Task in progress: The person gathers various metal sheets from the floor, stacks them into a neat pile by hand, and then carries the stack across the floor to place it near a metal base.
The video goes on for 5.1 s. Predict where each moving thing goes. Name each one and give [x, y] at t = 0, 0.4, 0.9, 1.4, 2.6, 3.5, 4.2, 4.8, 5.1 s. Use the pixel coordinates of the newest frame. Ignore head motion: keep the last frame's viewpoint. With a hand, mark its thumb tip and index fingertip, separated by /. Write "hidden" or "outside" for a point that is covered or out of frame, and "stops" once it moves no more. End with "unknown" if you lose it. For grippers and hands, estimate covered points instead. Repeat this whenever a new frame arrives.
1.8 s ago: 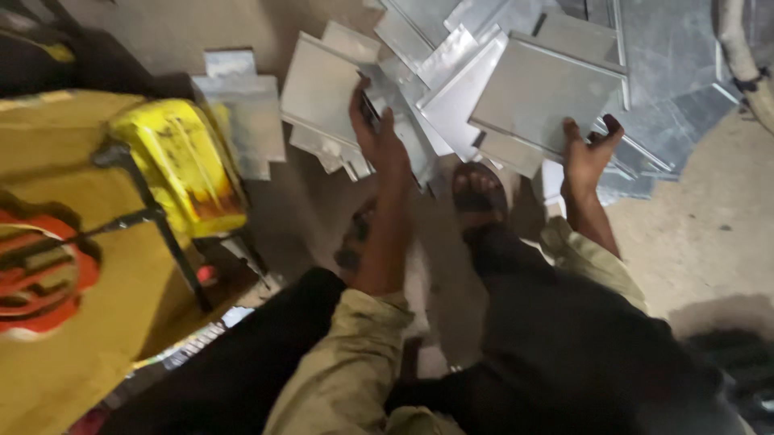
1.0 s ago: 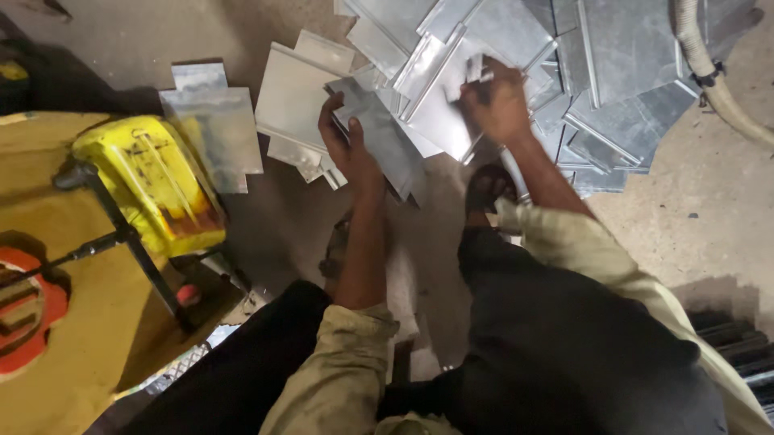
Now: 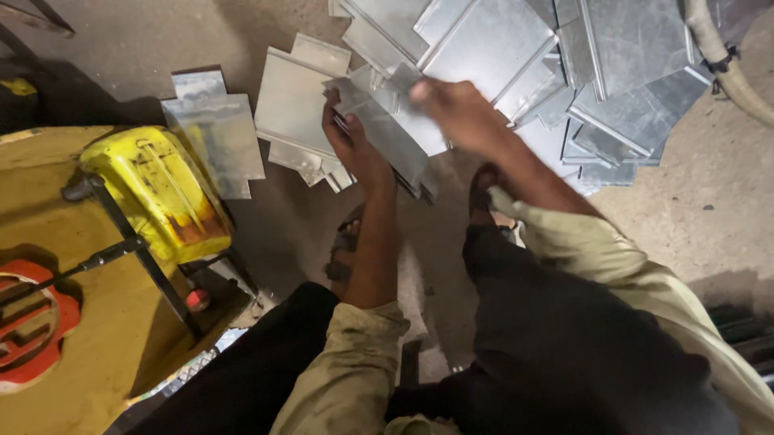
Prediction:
first stack of metal sheets: [381, 135] [385, 139] [397, 135] [404, 133] [401, 140] [393, 143] [399, 135] [405, 136] [396, 130]
tabbed metal sheet: [490, 48] [467, 77] [408, 125] hidden hidden hidden hidden hidden hidden
tabbed metal sheet: [635, 42] [635, 42] [635, 42] [635, 42] [569, 101] [437, 88] hidden hidden hidden
tabbed metal sheet: hidden hidden hidden hidden [647, 93] [647, 93] [647, 93] [626, 90] [557, 82]
left hand: [348, 117]/[333, 98] [348, 114]/[343, 100] [359, 110]/[342, 93] [375, 106]/[360, 89] [374, 101]/[361, 85] [368, 106]/[353, 90] [368, 104]/[344, 86] stops
right hand: [427, 91]/[425, 89] [496, 63]/[516, 29] [428, 124]/[424, 115] [657, 84]/[651, 91] [561, 170]/[561, 159] [481, 127]/[476, 80] [616, 119]/[627, 117] [680, 96]/[684, 106] [588, 89]/[631, 64]

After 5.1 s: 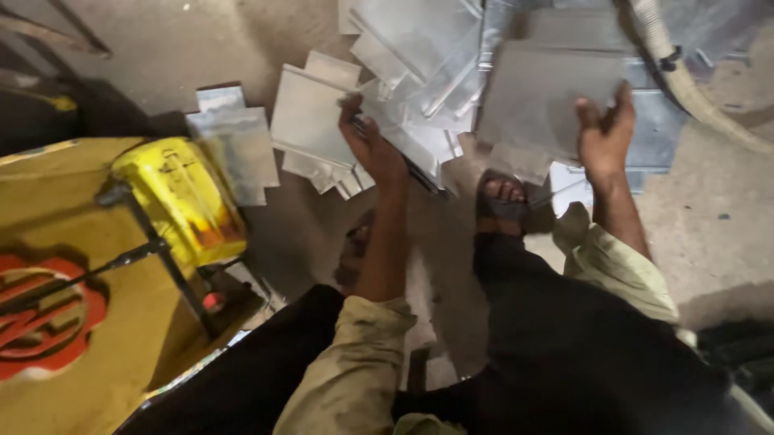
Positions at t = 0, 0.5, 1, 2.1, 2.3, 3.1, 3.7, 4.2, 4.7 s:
tabbed metal sheet: [521, 34] [521, 34] [521, 34] [521, 34] [521, 34] [478, 61] [449, 92] hidden hidden
tabbed metal sheet: hidden hidden hidden [419, 42] [419, 42] [419, 42] [419, 42] [419, 42] [403, 62]
left hand: [370, 121]/[356, 103] [363, 121]/[347, 101] [365, 124]/[354, 110] [386, 123]/[333, 109] [383, 130]/[348, 103] [379, 125]/[349, 104] [374, 123]/[345, 105] [372, 118]/[345, 103] [375, 120]/[353, 105]
right hand: [583, 102]/[625, 78] [413, 112]/[408, 114] outside [489, 188]/[476, 174] [536, 83]/[543, 80] [463, 124]/[480, 117] [484, 92]/[485, 88] [444, 103]/[443, 89] unknown

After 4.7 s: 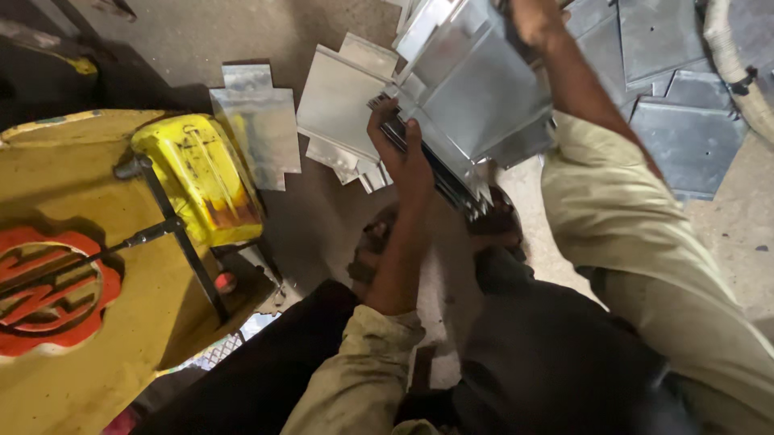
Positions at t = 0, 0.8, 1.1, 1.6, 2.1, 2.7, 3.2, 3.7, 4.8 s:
first stack of metal sheets: [433, 157] [430, 150] [432, 149] [438, 146] [431, 149] [436, 150] [482, 123] outside outside
tabbed metal sheet: [463, 76] [428, 125] hidden hidden hidden hidden hidden hidden hidden
left hand: [412, 123]/[390, 104] [411, 119]/[388, 101] [415, 119]/[387, 102] [418, 118]/[370, 98] [390, 134]/[363, 105] [373, 83]/[407, 80] [463, 25]/[444, 46] outside outside

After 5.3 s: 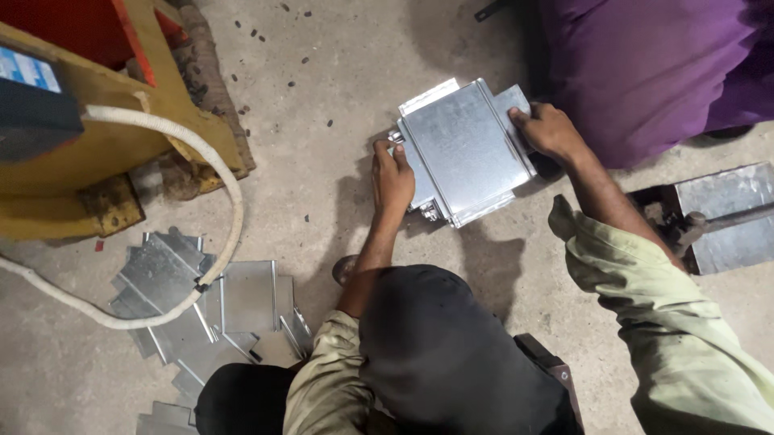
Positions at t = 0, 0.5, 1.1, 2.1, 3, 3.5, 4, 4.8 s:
first stack of metal sheets: [462, 150] [487, 188] [487, 188] [487, 188] hidden hidden hidden hidden
tabbed metal sheet: [160, 278] [160, 278] [160, 278] [160, 278] [180, 287] [199, 395] hidden hidden
tabbed metal sheet: [248, 297] [248, 297] [248, 297] [248, 297] [248, 297] [248, 297] [250, 320] outside
left hand: [401, 151]/[393, 146] [352, 190]/[339, 184] outside outside outside outside outside outside
right hand: [513, 113]/[527, 119] [530, 173]/[555, 145] [338, 362]/[332, 347] [217, 273]/[204, 272] [185, 280]/[186, 272] [238, 412]/[240, 402] [250, 309]/[231, 286] outside

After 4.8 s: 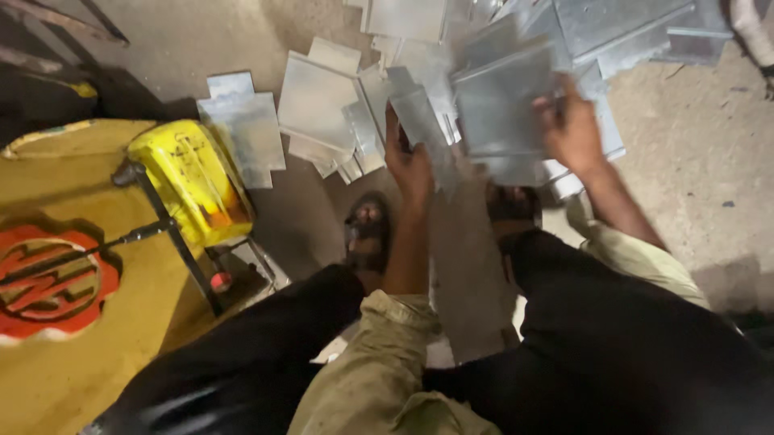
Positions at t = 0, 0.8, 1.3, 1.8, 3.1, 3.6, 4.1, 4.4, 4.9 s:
second stack of metal sheets: [414, 127] [388, 121] [360, 142] [364, 139] [385, 137] [385, 141] [390, 140] [382, 138] [382, 135]
tabbed metal sheet: [406, 17] [406, 17] [384, 7] hidden hidden hidden hidden hidden hidden
tabbed metal sheet: [527, 66] [527, 66] [527, 66] [527, 66] [527, 66] [490, 58] [405, 126] hidden hidden
tabbed metal sheet: hidden hidden hidden hidden [405, 57] [405, 57] [405, 57] [405, 57] [424, 57]
left hand: [421, 149]/[392, 102] [392, 116]/[376, 97] [339, 137]/[312, 112] [348, 127]/[326, 104] [358, 115]/[352, 107] [362, 118]/[358, 105] [361, 119]/[354, 104] stops
right hand: [536, 103]/[548, 81] [444, 3]/outside [413, 31]/outside unknown

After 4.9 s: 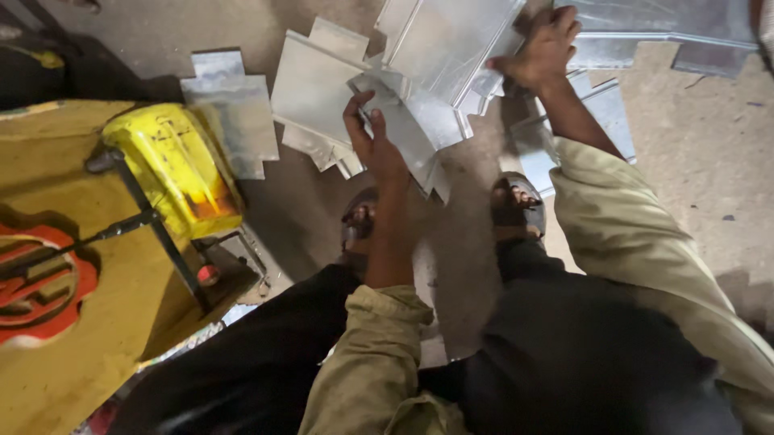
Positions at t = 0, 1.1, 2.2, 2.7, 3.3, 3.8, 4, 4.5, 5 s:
second stack of metal sheets: [399, 130] [406, 135] [429, 137] [425, 134] [427, 132] [433, 121] [431, 132] stops
tabbed metal sheet: [450, 46] [464, 63] hidden hidden hidden hidden hidden hidden hidden
tabbed metal sheet: [617, 19] [617, 19] [617, 19] [595, 5] [447, 125] hidden hidden hidden hidden
tabbed metal sheet: hidden hidden hidden hidden [741, 11] [741, 11] [741, 11] [741, 0] [727, 1]
left hand: [377, 109]/[365, 95] [379, 109]/[369, 96] [399, 113]/[380, 88] [396, 115]/[383, 88] [397, 118]/[384, 93] [416, 111]/[391, 89] [414, 118]/[391, 88] [410, 111]/[388, 84] [415, 115]/[390, 85]
right hand: [490, 66]/[537, 17] [483, 52]/[509, 8] [585, 62]/[586, 48] [640, 17]/[670, 13] [486, 154]/[490, 139] [465, 198]/[459, 148] [602, 107]/[614, 85] [697, 58]/outside [672, 62]/[764, 58]

